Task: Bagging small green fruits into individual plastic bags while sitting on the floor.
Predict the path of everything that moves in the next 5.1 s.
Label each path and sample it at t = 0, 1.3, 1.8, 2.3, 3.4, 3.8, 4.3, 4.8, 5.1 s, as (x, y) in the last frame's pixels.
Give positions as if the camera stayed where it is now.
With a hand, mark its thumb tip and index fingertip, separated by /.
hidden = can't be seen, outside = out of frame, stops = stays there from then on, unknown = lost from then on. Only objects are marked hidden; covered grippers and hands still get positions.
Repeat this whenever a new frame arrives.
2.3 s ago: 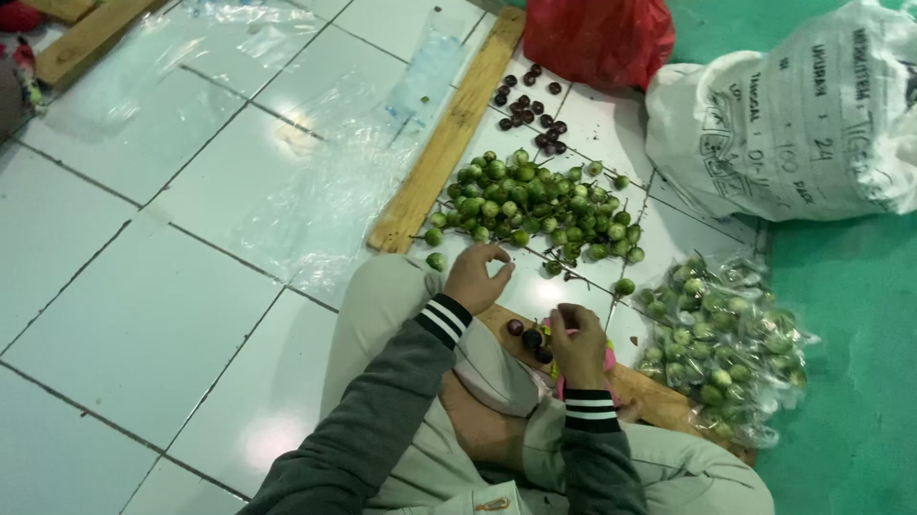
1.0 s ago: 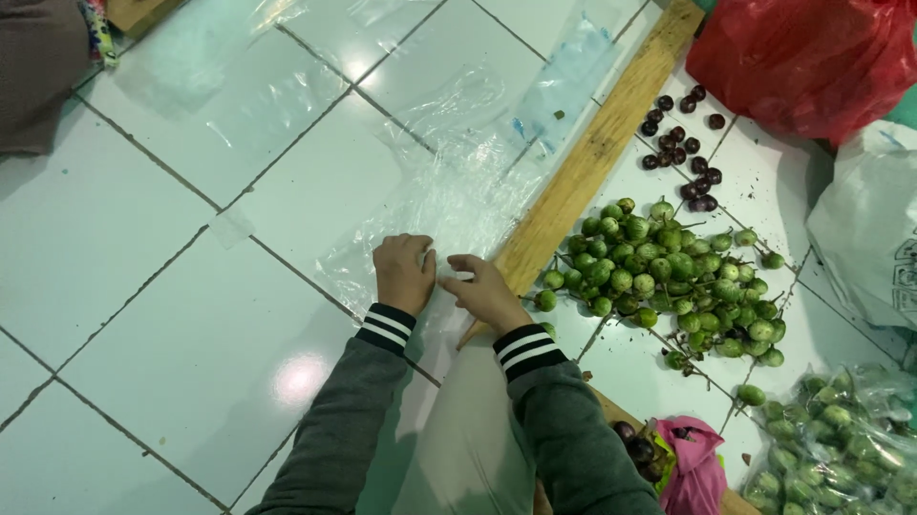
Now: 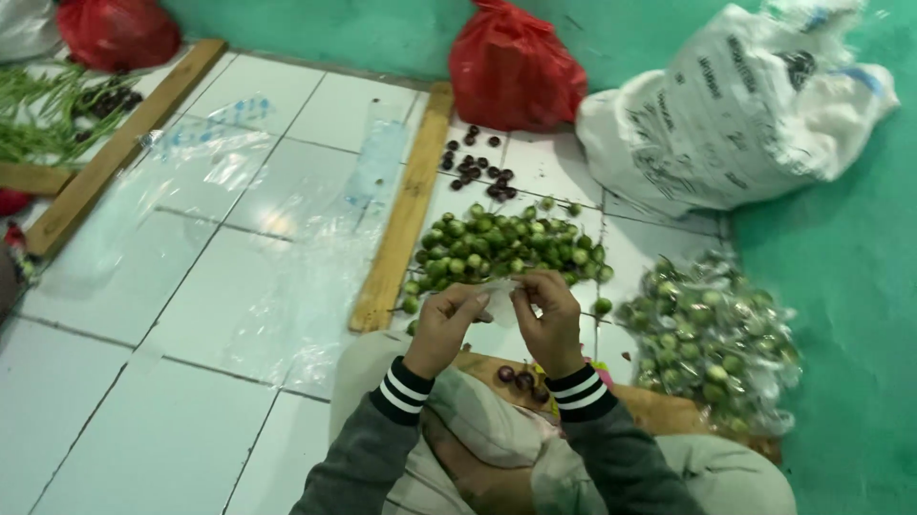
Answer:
small clear plastic bag: (499, 300) (568, 326) (567, 314) (540, 329) (534, 322) (526, 318) (522, 310) (542, 340) (552, 341)
dark purple round fruit: (540, 392) (540, 392) (540, 392) (540, 392) (540, 392) (546, 391) (553, 390) (550, 354) (559, 348)
left hand: (485, 294)/(495, 301) (564, 313)/(562, 319) (531, 327)/(536, 327) (529, 323)/(527, 337) (513, 307)/(518, 305) (503, 300)/(509, 304) (501, 299)/(506, 297) (546, 331)/(537, 323) (545, 355)/(549, 333)
right hand: (519, 288)/(512, 281) (571, 328)/(568, 333) (564, 332)/(561, 331) (552, 344)/(545, 346) (541, 355)/(561, 356) (550, 415)/(552, 419) (540, 389)/(553, 412) (537, 358)/(543, 348) (552, 348)/(557, 348)

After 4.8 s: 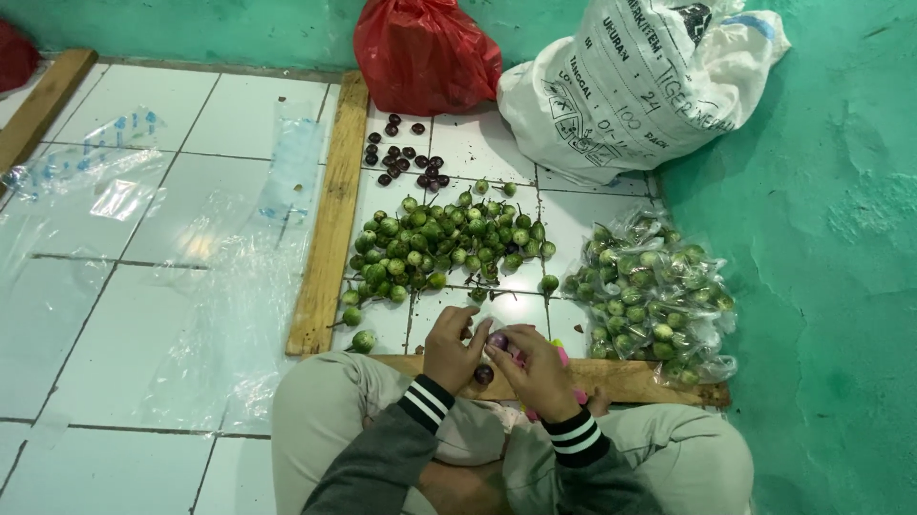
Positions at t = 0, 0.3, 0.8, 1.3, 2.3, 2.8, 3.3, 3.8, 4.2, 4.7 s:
small clear plastic bag: (486, 329) (497, 328) (503, 334) (474, 313) (475, 319) (480, 325) (484, 324) (485, 322) (478, 324) (484, 329)
dark purple round fruit: (483, 375) (483, 375) (483, 375) (483, 375) (496, 326) (486, 323) (486, 324) hidden hidden hidden
dark purple round fruit: (463, 371) (463, 371) (463, 371) (463, 371) (463, 371) (463, 371) (463, 371) (470, 370) (460, 382) (489, 330)
left hand: (488, 319)/(479, 312) (492, 343)/(494, 320) (496, 335)/(501, 333) (448, 307)/(455, 304) (461, 308)/(467, 309) (472, 313)/(475, 314) (472, 326)/(475, 314) (464, 320)/(469, 313) (461, 307)/(463, 314) (477, 318)/(479, 321)
right hand: (482, 349)/(488, 337) (497, 336)/(503, 334) (505, 334)/(512, 347) (509, 336)/(514, 325) (485, 339)/(497, 312) (482, 335)/(485, 313) (488, 337)/(497, 318) (456, 377)/(455, 366) (453, 395)/(449, 373) (481, 335)/(486, 322)

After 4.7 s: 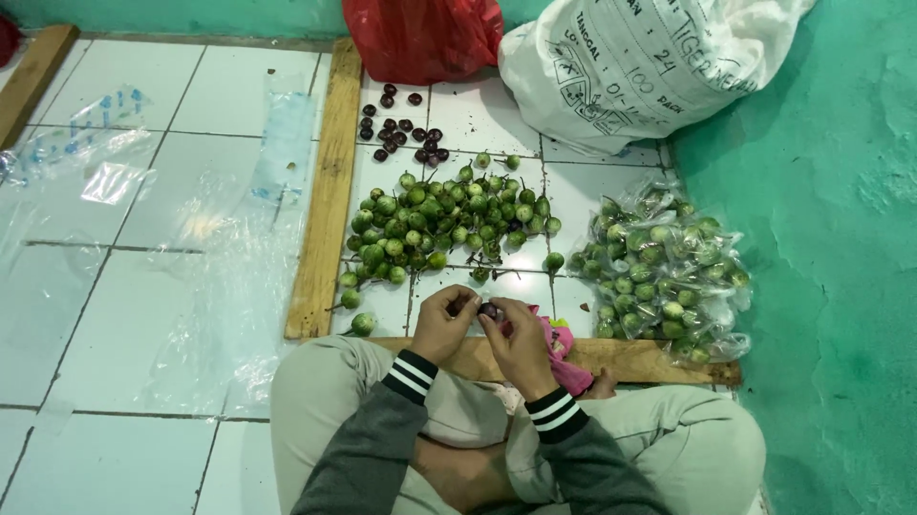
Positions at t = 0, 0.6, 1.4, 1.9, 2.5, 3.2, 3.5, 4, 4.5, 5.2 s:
small clear plastic bag: (483, 310) (478, 319) (480, 322) (483, 321) (485, 325) (512, 329) (494, 339) (496, 357) (527, 314) (490, 325)
dark purple round fruit: (489, 310) (482, 323) hidden hidden hidden hidden hidden hidden (535, 307) hidden
left hand: (476, 299)/(478, 302) (467, 305)/(462, 306) (462, 317)/(466, 311) (470, 312)/(478, 306) (474, 317)/(485, 308) (479, 337)/(485, 342) (483, 340)/(486, 348) (480, 359)/(482, 363) (493, 324)/(507, 316) (482, 323)/(488, 314)
right hand: (480, 317)/(486, 303) (489, 330)/(489, 310) (493, 326)/(489, 315) (493, 327)/(488, 323) (475, 348)/(478, 303) (569, 295)/(560, 289) (499, 349)/(492, 301) (508, 351)/(509, 376) (488, 357)/(472, 375) (491, 334)/(489, 305)

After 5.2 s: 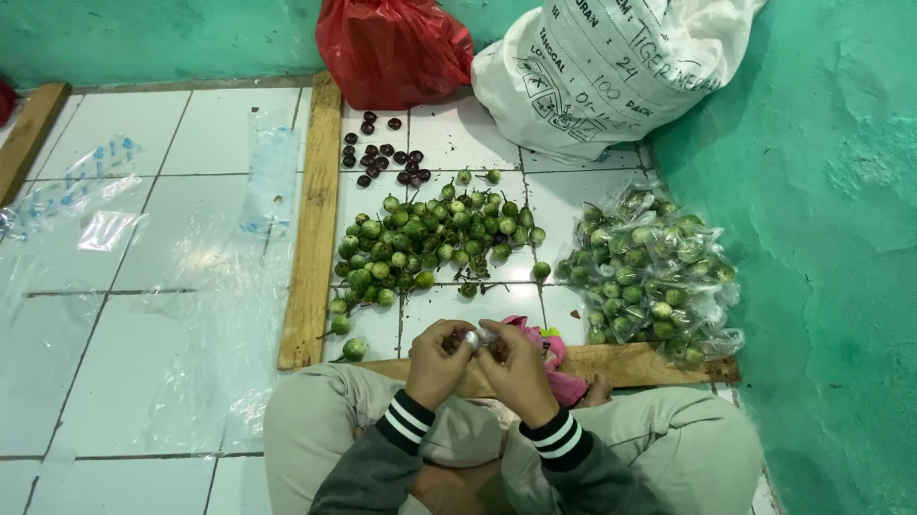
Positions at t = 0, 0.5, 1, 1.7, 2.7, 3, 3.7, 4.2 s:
small clear plastic bag: (476, 343) (470, 348) (471, 359) (460, 362) (702, 268) (712, 270) (725, 271) (725, 271)
dark purple round fruit: hidden hidden (471, 369) hidden hidden hidden (724, 271) (724, 271)
dark purple round fruit: hidden hidden (471, 369) hidden hidden hidden (728, 279) (728, 279)
dark purple round fruit: hidden hidden (471, 369) hidden hidden hidden (724, 260) (724, 260)
pink cloth: (545, 359) (545, 359) (545, 359) (545, 359) (545, 359) (545, 359) (545, 359) (499, 329)
left hand: (470, 341)/(476, 331) (468, 347)/(471, 342) (476, 336)/(478, 338) (469, 330)/(467, 344) (703, 273)/(684, 263) (700, 291)/(695, 272) (506, 365)/(487, 375) (500, 357)/(499, 359)
right hand: (479, 352)/(475, 323) (475, 357)/(468, 335) (480, 345)/(481, 324) (469, 366)/(469, 350) (751, 257)/(741, 271) (714, 256)/(721, 257) (571, 309)/(587, 294) (502, 341)/(514, 341)

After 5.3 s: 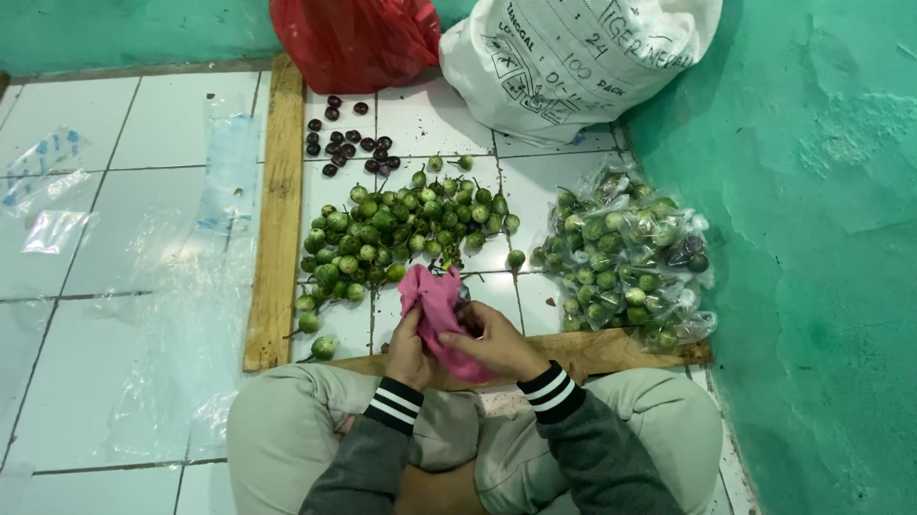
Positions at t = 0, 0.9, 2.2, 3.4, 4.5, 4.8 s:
pink cloth: (437, 318) (465, 345) (576, 261) (474, 293) (459, 302) (476, 303)
small green round fruit: (516, 259) (516, 259) (516, 259) (447, 307) (443, 319) (447, 317)
left hand: (427, 295)/(434, 292) (440, 302)/(453, 305) (503, 282)/(500, 284) (469, 329)/(451, 280) (471, 331)/(462, 317) (472, 326)/(465, 315)
right hand: (438, 338)/(446, 320) (469, 279)/(463, 326) (563, 251)/(563, 252) (454, 302)/(453, 302) (457, 304)/(462, 326) (479, 293)/(481, 325)

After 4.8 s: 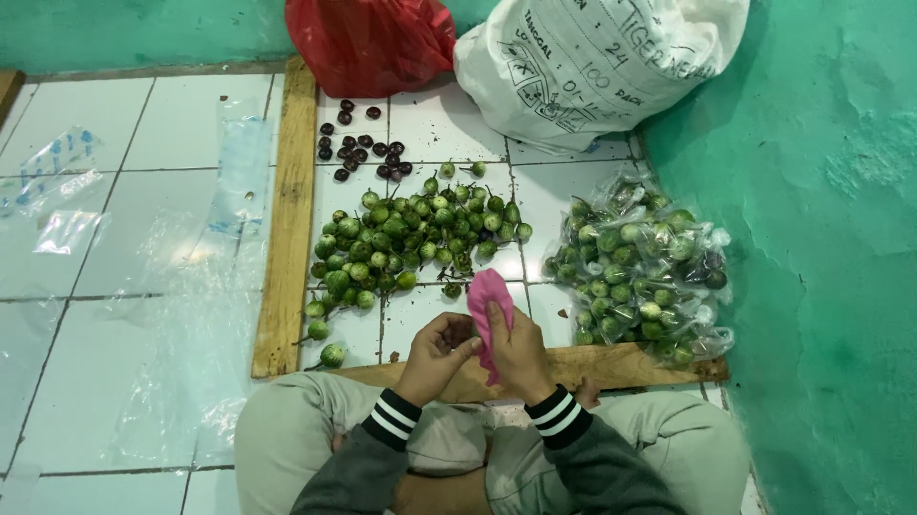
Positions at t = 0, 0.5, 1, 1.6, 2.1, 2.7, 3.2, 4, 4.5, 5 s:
pink cloth: (490, 315) (486, 314) (476, 318) (482, 315) (487, 311) (477, 315) (480, 315) (489, 317) (485, 318) (465, 315)
left hand: (485, 337)/(478, 326) (476, 334)/(468, 317) (478, 344)/(470, 323) (473, 347)/(471, 311) (475, 336)/(469, 317) (478, 341)/(472, 317) (476, 341)/(473, 320) (473, 335)/(469, 320) (476, 338)/(472, 321) (447, 323)/(450, 323)
right hand: (493, 304)/(494, 336) (484, 319)/(479, 325) (458, 323)/(463, 328) (470, 319)/(465, 323) (483, 319)/(481, 325) (468, 319)/(470, 326) (468, 314)/(470, 332) (483, 321)/(479, 329) (479, 321)/(476, 328) (467, 324)/(467, 322)

